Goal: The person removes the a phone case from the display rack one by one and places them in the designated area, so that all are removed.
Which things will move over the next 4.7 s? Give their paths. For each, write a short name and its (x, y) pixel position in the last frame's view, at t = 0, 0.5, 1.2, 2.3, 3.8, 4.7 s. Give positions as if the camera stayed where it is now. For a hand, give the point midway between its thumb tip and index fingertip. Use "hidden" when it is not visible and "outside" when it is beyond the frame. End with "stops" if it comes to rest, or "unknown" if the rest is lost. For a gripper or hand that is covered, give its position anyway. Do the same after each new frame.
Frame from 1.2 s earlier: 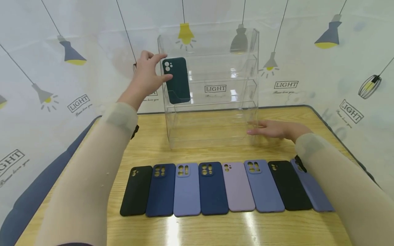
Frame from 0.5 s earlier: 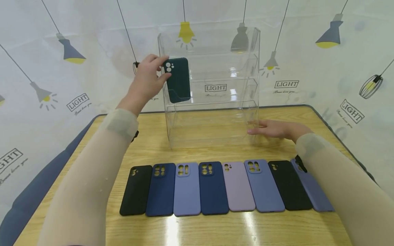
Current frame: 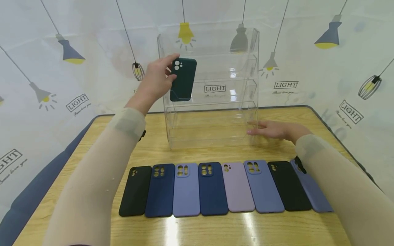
dark green phone case: (183, 80) (184, 80) (190, 66) (188, 108) (123, 170) (111, 193)
left hand: (180, 68) (181, 69) (183, 57) (183, 98) (124, 149) (117, 174)

